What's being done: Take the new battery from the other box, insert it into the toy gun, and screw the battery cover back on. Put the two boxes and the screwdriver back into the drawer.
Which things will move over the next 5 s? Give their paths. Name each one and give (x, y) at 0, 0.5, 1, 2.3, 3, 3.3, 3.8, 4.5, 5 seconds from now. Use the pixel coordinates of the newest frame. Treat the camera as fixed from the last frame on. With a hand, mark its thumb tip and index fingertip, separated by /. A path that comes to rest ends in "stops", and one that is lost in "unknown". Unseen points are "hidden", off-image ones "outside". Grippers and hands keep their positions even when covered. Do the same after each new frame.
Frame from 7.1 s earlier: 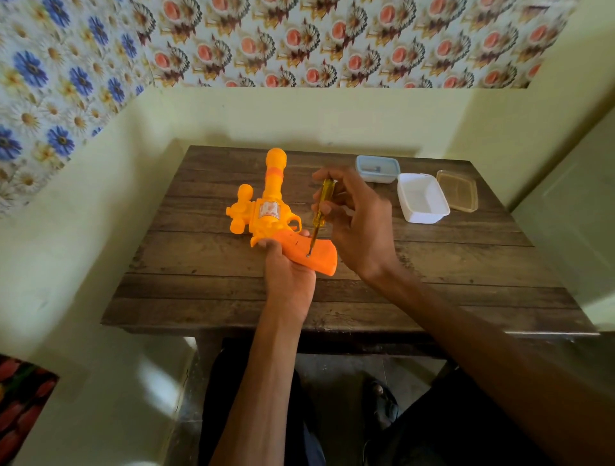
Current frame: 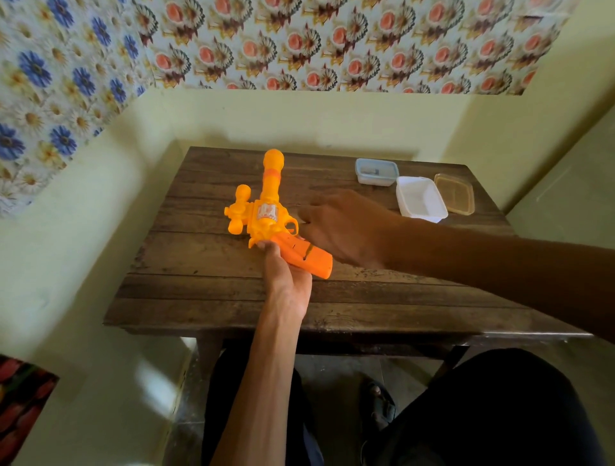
orange toy gun: hidden hidden (269, 217) (256, 222) (247, 226) stops
yellow screwdriver: hidden hidden (331, 235) (384, 255) stops
white plastic box: (421, 199) (421, 199) (421, 199) (421, 199) (421, 199) (425, 200) (420, 202) (442, 227) (440, 229)
translucent beige lid: (455, 193) (455, 193) (455, 193) (455, 193) (455, 193) (455, 193) (467, 187) (454, 220) (443, 224)

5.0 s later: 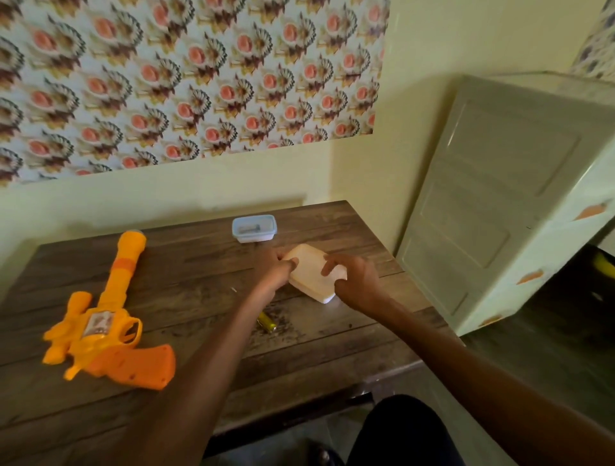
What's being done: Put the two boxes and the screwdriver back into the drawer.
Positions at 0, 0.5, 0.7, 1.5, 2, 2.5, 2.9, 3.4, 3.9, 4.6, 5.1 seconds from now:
yellow screwdriver: (262, 318) (262, 318) (262, 318) (262, 318) (264, 324) (219, 205) hidden hidden hidden hidden hidden
small blue lidded box: (255, 228) (255, 228) (255, 228) (255, 228) (255, 228) (255, 228) (260, 225) (230, 194) outside outside outside
white plastic box: (315, 276) (323, 272) (313, 272) (288, 279) (290, 261) (285, 205) (302, 204) (295, 175) outside outside outside
translucent beige lid: (314, 271) (323, 270) (313, 270) (288, 276) (288, 258) (282, 203) (300, 199) (293, 167) outside outside outside
left hand: (297, 258)/(293, 259) (301, 273)/(297, 270) (296, 232)/(293, 246) (266, 260)/(264, 260) (259, 297)/(246, 310) (228, 197)/(229, 197) (268, 233)/(253, 219) (241, 188)/(236, 196) outside outside outside
right hand: (339, 287)/(324, 276) (355, 230)/(342, 254) (348, 227)/(335, 250) (299, 286)/(305, 282) (299, 259)/(305, 263) (295, 208)/(293, 207) (310, 199)/(314, 204) (306, 164)/(312, 180) outside outside outside

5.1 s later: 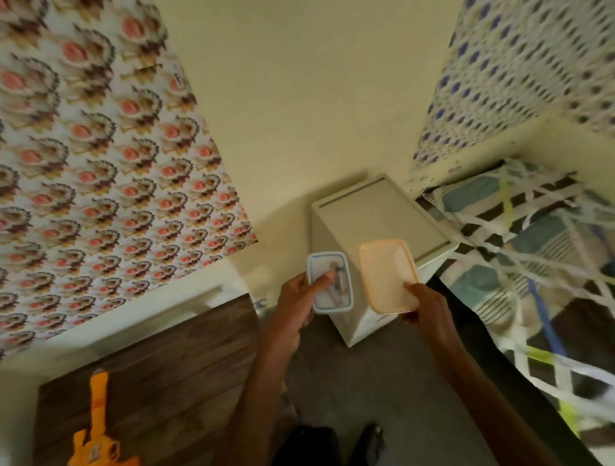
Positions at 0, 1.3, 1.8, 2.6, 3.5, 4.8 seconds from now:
small blue lidded box: (330, 282) (393, 237) stops
white plastic box: (389, 277) (417, 221) stops
translucent beige lid: (389, 276) (416, 219) stops
ribbed white drawer flap with orange handle: hidden hidden hidden (420, 268) (391, 289) (421, 274)
left hand: (332, 272)/(332, 275) (391, 230)/(386, 239) (394, 229)/(389, 238) (375, 243)/(365, 247) (412, 319)/(401, 300) (425, 282)/(425, 276)
right hand: (408, 282)/(398, 288) (425, 218)/(425, 223) (426, 225)/(427, 227) (444, 238)/(442, 233) (434, 264)/(428, 249) (443, 267)/(431, 251)

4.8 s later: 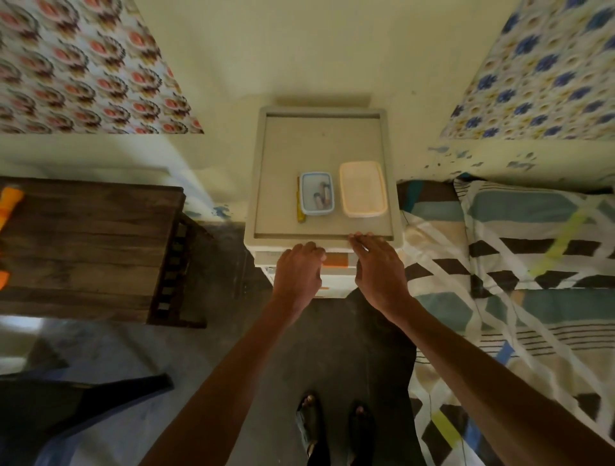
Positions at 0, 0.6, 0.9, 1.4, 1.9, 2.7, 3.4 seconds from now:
small blue lidded box: (316, 193) (319, 192) (322, 212) (322, 329) (311, 264) (312, 252) hidden
white plastic box: (362, 190) (359, 190) (372, 209) (366, 326) (348, 264) (344, 253) hidden
translucent beige lid: (362, 188) (359, 187) (372, 208) (366, 325) (348, 263) (343, 252) hidden
left hand: (316, 269)/(322, 263) (305, 191)/(298, 197) (304, 213)/(305, 229) (306, 331)/(309, 344) (301, 263)/(300, 268) (302, 242)/(299, 244) (309, 222)/(307, 219)
right hand: (355, 265)/(352, 237) (372, 200)/(377, 204) (392, 222)/(390, 226) (386, 340)/(381, 352) (359, 277)/(356, 277) (362, 256)/(354, 257) (344, 246)/(351, 233)

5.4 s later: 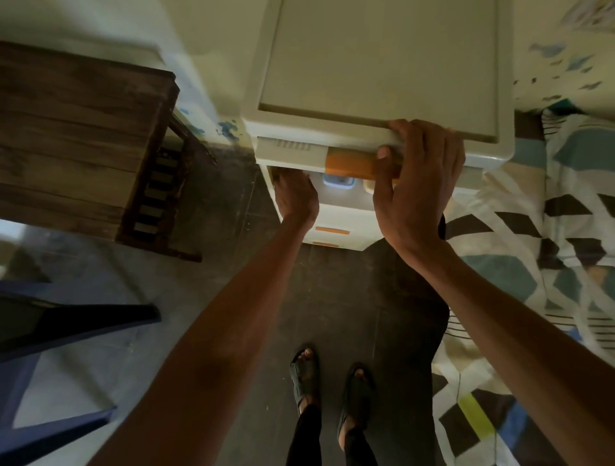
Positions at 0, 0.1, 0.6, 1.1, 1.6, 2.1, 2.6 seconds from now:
ribbed white drawer flap with orange handle: (357, 162) (357, 162) (368, 166) (369, 226) (351, 184) (340, 182) (337, 176)
left hand: (304, 174)/(296, 169) (311, 182)/(305, 178) (354, 185)/(368, 148) (366, 284)/(365, 278) (341, 219)/(344, 205) (318, 242)/(334, 205) (313, 243)/(335, 202)
right hand: (392, 143)/(397, 125) (394, 142)/(398, 124) (423, 149)/(411, 122) (440, 149)/(416, 139) (417, 187)/(421, 128) (414, 155)/(414, 122) (415, 151)/(411, 120)

